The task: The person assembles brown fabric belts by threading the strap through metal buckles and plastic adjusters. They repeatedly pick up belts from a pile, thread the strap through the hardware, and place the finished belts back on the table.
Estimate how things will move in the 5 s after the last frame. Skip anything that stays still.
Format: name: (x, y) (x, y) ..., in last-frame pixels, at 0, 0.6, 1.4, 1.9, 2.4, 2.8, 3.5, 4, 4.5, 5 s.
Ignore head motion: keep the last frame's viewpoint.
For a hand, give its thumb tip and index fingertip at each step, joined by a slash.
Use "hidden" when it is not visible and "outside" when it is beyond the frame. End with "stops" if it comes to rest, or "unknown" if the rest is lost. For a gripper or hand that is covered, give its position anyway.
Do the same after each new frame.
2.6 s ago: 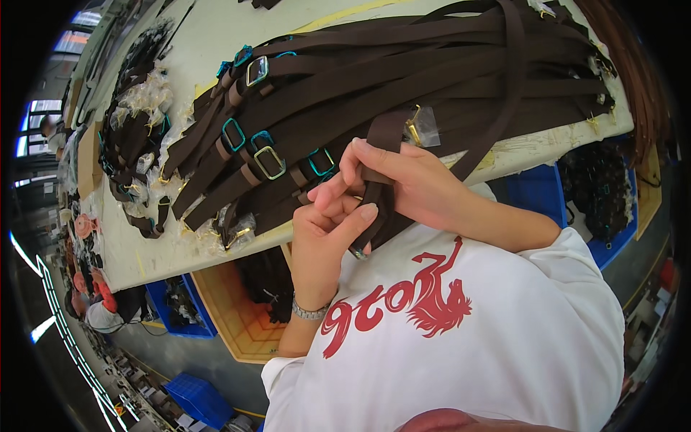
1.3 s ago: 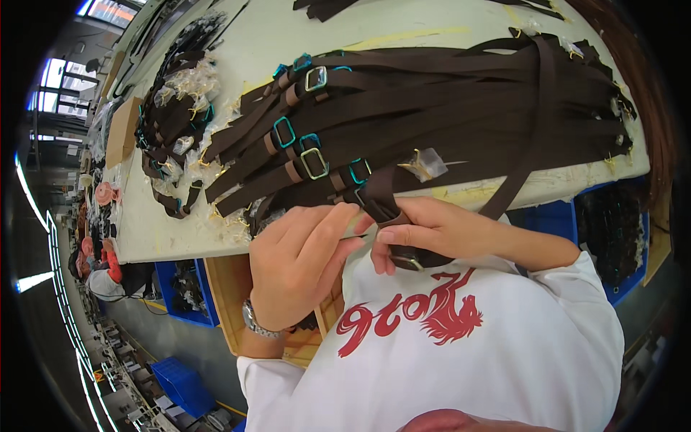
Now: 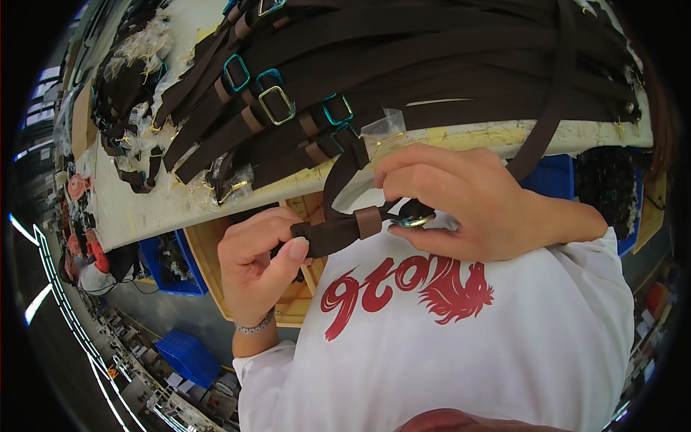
brown belt with gold buckle: (410, 214) (390, 227) (401, 263) (407, 229) (416, 263) (422, 243) (368, 41) (350, 19) (310, 30) (310, 30)
left hand: (298, 241)/(296, 254) (312, 250)/(321, 229) (367, 276)/(363, 239) (385, 296)/(378, 210) (389, 282)/(378, 242) (371, 265)/(360, 233) (166, 137)/(161, 152) (169, 110)/(164, 136) (169, 120)/(166, 134) (122, 138)/(121, 137)
right hand: (405, 229)/(400, 194) (401, 253)/(400, 229) (422, 286)/(410, 263) (384, 254)/(408, 261) (431, 263)/(459, 261) (423, 264)/(427, 235) (572, 20)/(587, 43) unknown

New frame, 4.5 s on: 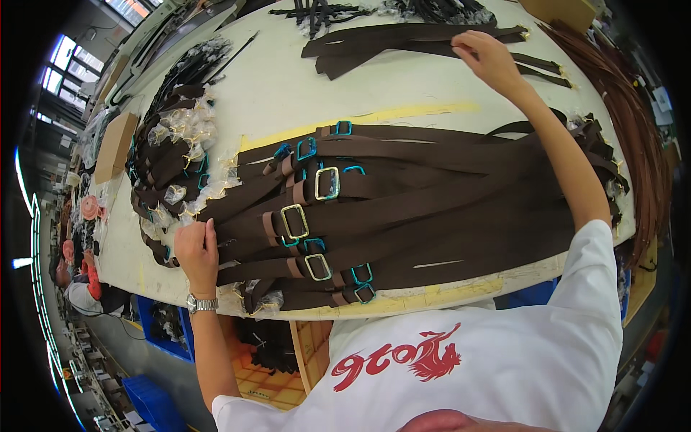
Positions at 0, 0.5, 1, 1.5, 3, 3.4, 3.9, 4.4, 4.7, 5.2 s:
long brown fabric strap: (464, 37) (399, 30) (543, 88) (497, 191) (441, 301) (456, 277) (459, 290) (447, 277) (446, 287) (447, 314)
short brown strap with teal buckle: hidden hidden hidden (136, 167) (304, 343) (356, 344) (347, 322) (371, 332) (371, 335) (348, 343)
left hand: (211, 220)/(206, 232) (160, 209)/(158, 206) (182, 171)/(177, 152) (125, 158)/(124, 160) (240, 332)/(245, 325) (340, 350)/(345, 317) (340, 320)/(340, 298) (375, 352)/(357, 318) (381, 354)/(357, 323) (356, 357)/(344, 325)
right hand: (462, 50)/(460, 41) (346, 43)/(345, 35) (549, 94)/(522, 81) (435, 232)/(448, 257) (351, 368)/(358, 364) (351, 333)/(360, 340) (358, 323)/(364, 327) (377, 326)/(384, 324) (400, 305)/(390, 316) (378, 345)/(373, 358)

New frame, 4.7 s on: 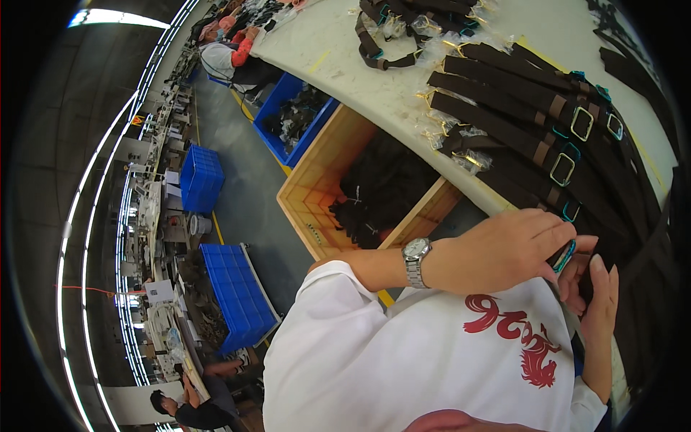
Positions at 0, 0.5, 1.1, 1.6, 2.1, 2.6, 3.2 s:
long brown fabric strap: (637, 265) (614, 290) (595, 293) (599, 293) (603, 291) (602, 291) (615, 282)
short brown strap with teal buckle: (561, 257) (530, 249) (521, 288) (523, 282) (536, 285) (548, 278) (596, 293)
left hand: (543, 284)/(569, 236) (516, 269)/(547, 230) (505, 308)/(537, 274) (511, 302)/(527, 275) (521, 305)/(538, 278) (538, 301)/(550, 271) (617, 274)/(616, 254)
right hand: (598, 253)/(573, 258) (560, 270)/(536, 281) (527, 298)/(514, 322) (531, 290)/(522, 308) (544, 290)/(533, 308) (553, 285)/(539, 300) (592, 278)/(592, 251)

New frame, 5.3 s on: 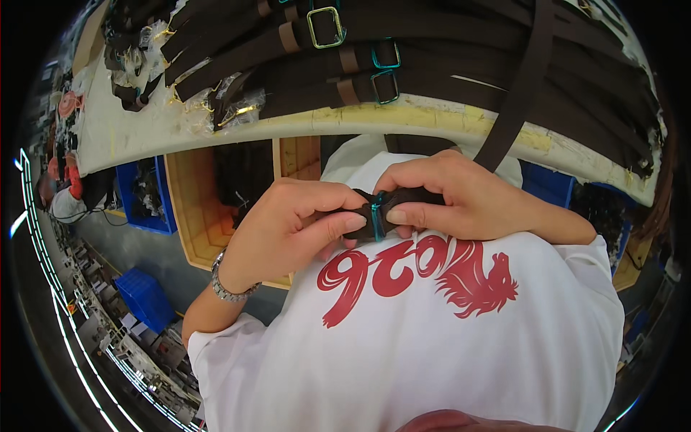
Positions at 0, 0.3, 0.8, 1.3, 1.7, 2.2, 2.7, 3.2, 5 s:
long brown fabric strap: (497, 146) (493, 148) (500, 137) (498, 134) (502, 136) (502, 129) (513, 110) (479, 117) (380, 174)
short brown strap with teal buckle: (367, 216) (366, 220) (372, 191) (372, 202) (383, 207) (386, 190) (410, 187) (422, 200) (303, 253)
left hand: (356, 221)/(364, 216) (357, 229)/(358, 223) (364, 186)/(372, 194) (373, 207)/(368, 213) (381, 208)/(378, 214) (384, 192)/(386, 203) (390, 185)/(394, 184) (412, 195)/(405, 188) (237, 168)/(238, 186)
right hand: (398, 219)/(388, 211) (393, 216)/(389, 215) (398, 186)/(383, 164) (403, 225)/(381, 179) (412, 234)/(390, 181) (410, 227)/(395, 167) (430, 210)/(418, 147) (444, 218)/(417, 142) (384, 214)/(349, 171)

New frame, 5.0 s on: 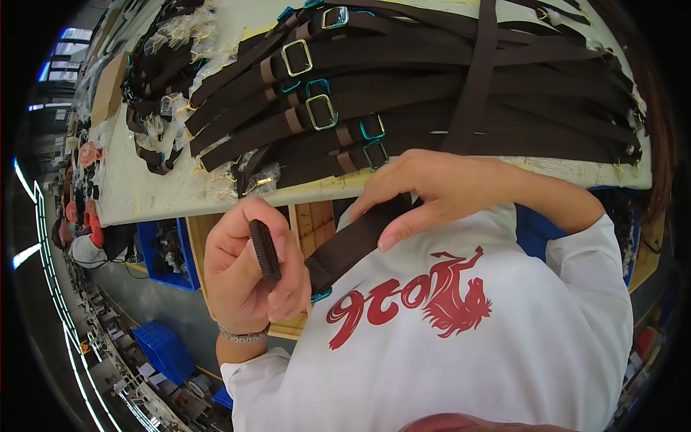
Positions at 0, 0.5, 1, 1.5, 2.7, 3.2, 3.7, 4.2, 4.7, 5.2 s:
long brown fabric strap: (373, 229) (409, 225) (438, 224) (433, 197) (430, 199) (446, 194) (462, 153) (437, 178) (465, 172) (454, 180)
short brown strap with teal buckle: (320, 292) (347, 186) (408, 163) (440, 122) (420, 147) (418, 140) (415, 140) (369, 215) (365, 255) (370, 262)
left hand: (268, 234)/(269, 247) (329, 225)/(333, 217) (383, 215)/(384, 206) (369, 171)/(373, 170) (408, 184)/(407, 178) (401, 180)/(394, 177) (389, 186)/(385, 186) (347, 233)/(342, 220) (320, 266)/(335, 272) (342, 245)/(346, 257)
right hand: (381, 260)/(352, 229) (382, 159)/(329, 138) (417, 103)/(350, 116) (408, 126)/(376, 127) (408, 124)/(374, 149) (406, 124)/(387, 160) (405, 143)/(369, 156) (365, 259)/(373, 260) (395, 252)/(401, 233) (395, 257)/(405, 253)

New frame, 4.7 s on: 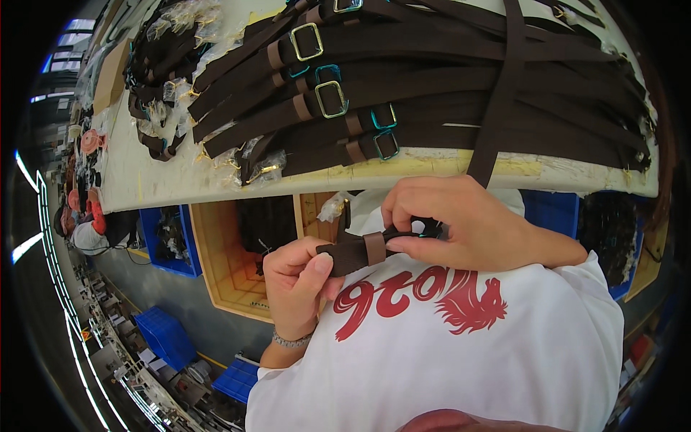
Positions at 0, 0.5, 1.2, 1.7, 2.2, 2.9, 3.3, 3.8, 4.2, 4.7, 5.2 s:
long brown fabric strap: (480, 167) (475, 167) (458, 189) (465, 175) (493, 173) (443, 234) (474, 231) (521, 184) (470, 89) (465, 83) (461, 91)
short brown strap with teal buckle: (373, 246) (380, 251) (382, 266) (391, 257) (371, 241) (375, 238) (379, 247) (397, 244) (271, 114) (251, 109) (259, 113)
left hand: (326, 255)/(340, 262) (349, 234)/(353, 247) (361, 272)/(359, 249) (387, 267)/(382, 244) (348, 235)/(355, 213) (378, 266)/(374, 214) (378, 266)/(375, 238) (392, 251)/(387, 247) (195, 128)/(185, 145) (201, 106)/(196, 124) (197, 112)/(194, 121)
right hand: (404, 245)/(411, 226) (403, 250)/(414, 247) (425, 279)/(429, 266) (408, 255)/(409, 239) (379, 260)/(414, 249) (415, 232)/(435, 253) (461, 244)/(469, 229) (413, 258)/(422, 258) (528, 81)/(550, 103) (628, 60)/(633, 66) outside

